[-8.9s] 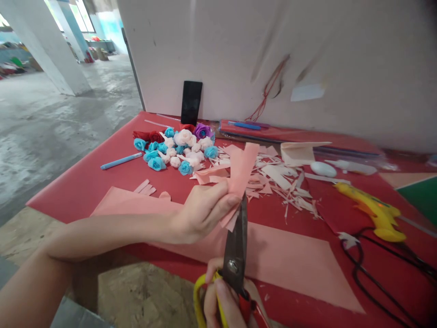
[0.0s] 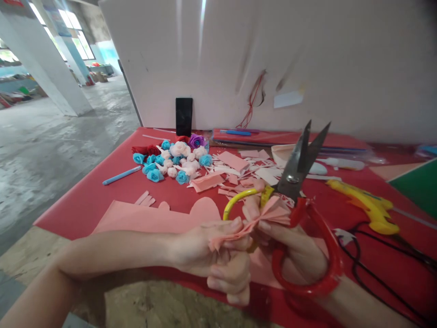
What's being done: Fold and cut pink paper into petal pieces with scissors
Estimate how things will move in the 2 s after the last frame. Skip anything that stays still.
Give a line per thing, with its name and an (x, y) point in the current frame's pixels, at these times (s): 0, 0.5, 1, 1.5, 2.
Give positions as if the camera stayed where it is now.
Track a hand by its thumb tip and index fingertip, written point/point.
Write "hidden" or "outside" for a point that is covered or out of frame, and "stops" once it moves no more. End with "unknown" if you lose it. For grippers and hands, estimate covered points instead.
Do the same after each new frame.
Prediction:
scissors with red and yellow handles: (291, 182) (311, 180) (296, 195) (296, 196) hidden
folded pink paper strips: (251, 226) (260, 222) (246, 230) (243, 222) (235, 214)
left hand: (249, 221)/(219, 250) (241, 210)/(231, 218) (248, 239)/(237, 223) (247, 228)/(242, 221) (239, 213)/(238, 216)
right hand: (252, 217)/(259, 227) (260, 216)/(278, 216) (248, 225)/(259, 225) (248, 222)/(262, 223) unknown

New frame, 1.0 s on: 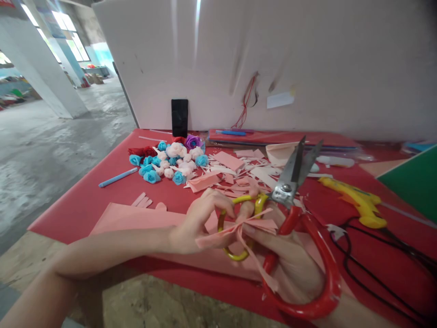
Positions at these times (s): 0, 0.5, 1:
folded pink paper strips: (239, 228) (236, 220) (228, 212)
left hand: (242, 236)/(231, 221) (240, 226)/(235, 219) (232, 211)/(232, 214)

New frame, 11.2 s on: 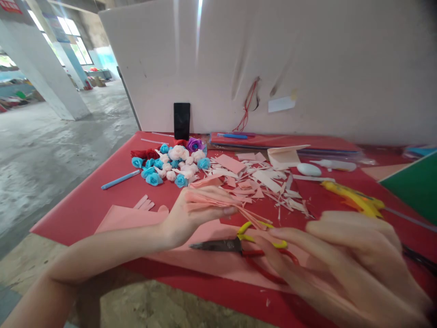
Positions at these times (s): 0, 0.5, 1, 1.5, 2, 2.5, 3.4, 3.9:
folded pink paper strips: (225, 204) (228, 212) (232, 216) (229, 219) (234, 223) (231, 207) (214, 184) (229, 222)
left hand: (237, 212)/(242, 212) (237, 219)/(244, 220) (240, 223)/(245, 218) (242, 229)/(251, 223) (245, 233)/(257, 222) (239, 213)/(244, 208) (219, 181)/(219, 191) (237, 231)/(241, 237)

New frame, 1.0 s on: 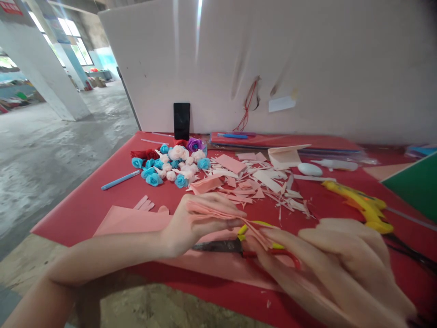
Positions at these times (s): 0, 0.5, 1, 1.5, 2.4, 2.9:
folded pink paper strips: (232, 217) (228, 219) (234, 223) (231, 207) (214, 184) (229, 222)
left hand: (240, 224)/(245, 219) (242, 230)/(251, 223) (245, 234)/(257, 223) (239, 213)/(244, 209) (219, 182)/(219, 192) (237, 232)/(241, 238)
right hand: (277, 245)/(260, 224) (268, 253)/(244, 252) (258, 245)/(253, 246) (259, 223)/(272, 238) (252, 222)/(267, 231) (243, 222)/(257, 233)

